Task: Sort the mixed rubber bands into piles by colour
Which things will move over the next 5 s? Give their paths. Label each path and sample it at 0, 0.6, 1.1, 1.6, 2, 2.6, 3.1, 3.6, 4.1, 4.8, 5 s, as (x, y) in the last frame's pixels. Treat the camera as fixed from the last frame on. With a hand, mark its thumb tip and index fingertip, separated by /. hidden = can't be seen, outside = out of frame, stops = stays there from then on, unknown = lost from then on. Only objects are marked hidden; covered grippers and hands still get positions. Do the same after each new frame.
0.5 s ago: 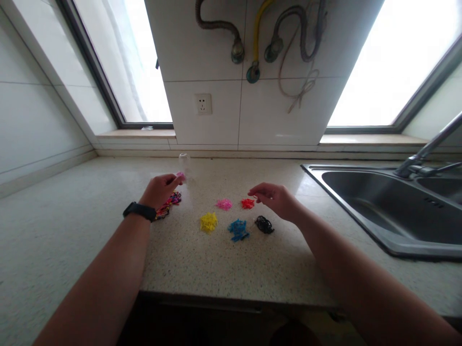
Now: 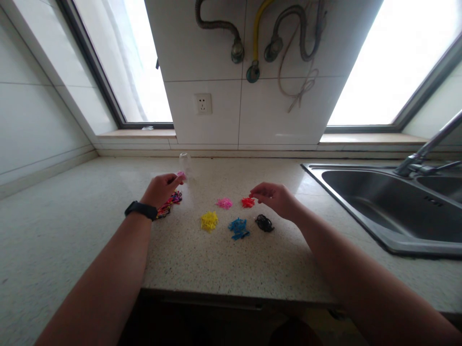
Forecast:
right hand: (252, 196)/(251, 194) (251, 197)/(252, 196) (252, 195)/(252, 194) (253, 194)/(251, 192) (254, 191)/(251, 191) (254, 192)/(251, 190) (254, 194)/(251, 190) (258, 195)/(253, 193) (262, 193)/(259, 191) (255, 191)/(255, 190) (254, 192)/(255, 190)

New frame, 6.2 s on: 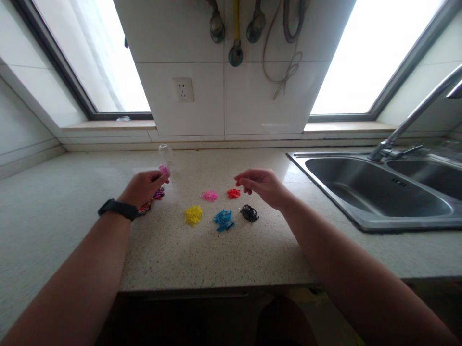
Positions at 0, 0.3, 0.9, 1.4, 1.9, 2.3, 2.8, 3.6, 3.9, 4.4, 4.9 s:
left hand: (169, 176)/(167, 184) (169, 177)/(167, 185) (170, 177)/(168, 185) (169, 177)/(167, 185) (169, 177)/(167, 185) (170, 177)/(168, 185) (155, 167)/(158, 174) (155, 186)/(156, 185) (155, 183)/(157, 184) (158, 178)/(159, 182) (161, 177)/(161, 181)
right hand: (239, 181)/(234, 180) (239, 181)/(234, 179) (240, 181)/(235, 177) (238, 180)/(235, 180) (240, 190)/(236, 192) (242, 190)/(238, 191) (246, 188)/(240, 188) (243, 190)/(239, 191) stops

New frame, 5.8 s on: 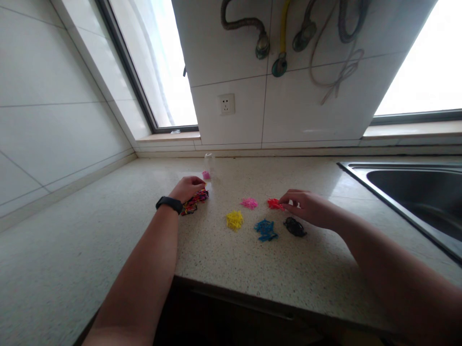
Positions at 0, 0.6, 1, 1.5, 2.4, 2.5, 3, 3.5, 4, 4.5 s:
red rubber band: hidden (204, 190) (228, 189) (252, 199) (260, 200) (262, 199) (263, 198) (266, 199) (272, 189) (279, 202)
yellow rubber band: hidden (203, 187) (227, 185) (251, 193) (256, 197) stops
left hand: (206, 185)/(206, 186) (207, 184)/(205, 185) (228, 185)/(227, 184) (251, 195)/(249, 193) (259, 199)/(255, 198) stops
right hand: (284, 206)/(280, 206) (285, 205)/(280, 206) (282, 205)/(276, 206) (268, 206)/(267, 205) (264, 204)/(264, 205) (265, 203)/(266, 204) (269, 202)/(268, 202) (272, 200)/(270, 199) (278, 194)/(274, 193) (284, 202)/(282, 203)

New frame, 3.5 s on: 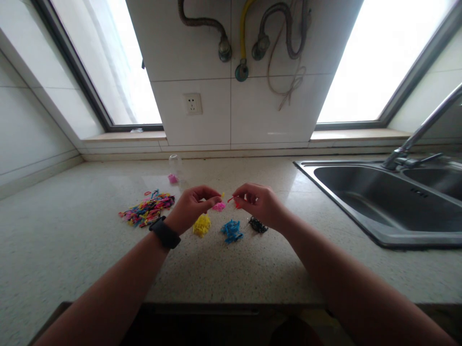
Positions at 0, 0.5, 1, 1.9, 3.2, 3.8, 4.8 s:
red rubber band: (230, 200) (237, 189) (245, 200) hidden hidden hidden hidden
yellow rubber band: (221, 197) (221, 197) (220, 197) (221, 198) (218, 208) hidden hidden
left hand: (221, 200)/(219, 199) (221, 201)/(220, 199) (221, 202)/(219, 199) (220, 202)/(220, 199) (217, 205)/(216, 208) (216, 217)/(214, 218) (201, 208)/(194, 214)
right hand: (235, 200)/(234, 199) (242, 193)/(239, 193) (249, 200)/(248, 201) (250, 198)/(250, 201) (250, 199)/(250, 202) (249, 198)/(249, 201) (256, 191)/(254, 194)

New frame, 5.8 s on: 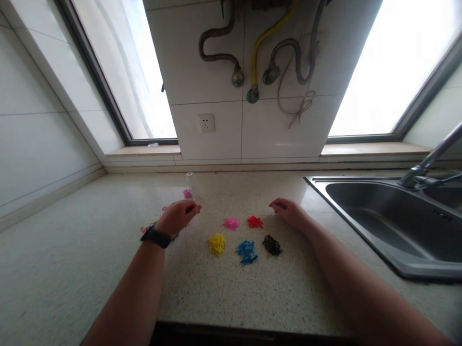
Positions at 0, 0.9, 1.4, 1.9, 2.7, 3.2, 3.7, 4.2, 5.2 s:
red rubber band: hidden hidden hidden hidden hidden (188, 212) (192, 209) (206, 205) (244, 215)
pink rubber band: hidden hidden hidden hidden hidden (188, 213) (192, 210) (207, 207) (245, 212)
left hand: (200, 207)/(196, 216) (171, 197)/(174, 201) (170, 195)/(174, 200) (171, 194)/(175, 198) (174, 195)/(176, 200) (173, 195)/(176, 200) (175, 197)/(178, 201) (179, 199)/(182, 206) (242, 218)/(244, 218)
right hand: (273, 206)/(270, 208) (260, 206)/(258, 206) (183, 216)/(187, 213) (182, 215)/(184, 215) (187, 214)/(184, 213) (189, 212)/(186, 211) (192, 208)/(190, 207) (204, 200)/(208, 201) (247, 211)/(247, 213)

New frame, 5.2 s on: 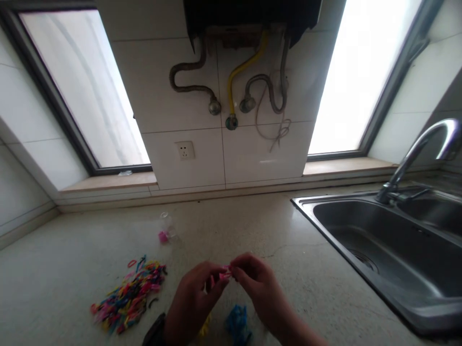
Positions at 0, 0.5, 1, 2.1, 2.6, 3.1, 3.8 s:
red rubber band: (228, 274) (228, 280) (215, 280) (195, 267) (192, 268) stops
pink rubber band: (229, 270) (231, 270) (237, 259) (240, 262) (239, 261) (236, 263) (234, 266)
left hand: (226, 279)/(228, 276) (225, 285)/(228, 288) (211, 281)/(212, 288) (189, 271)/(192, 276) (186, 270)/(189, 275) (185, 271)/(188, 274) (185, 270)/(185, 279)
right hand: (231, 271)/(231, 271) (232, 270)/(233, 273) (242, 261)/(240, 263) (243, 263)/(243, 264) (243, 264)/(243, 263) (240, 265)/(241, 264) (237, 267)/(237, 267)

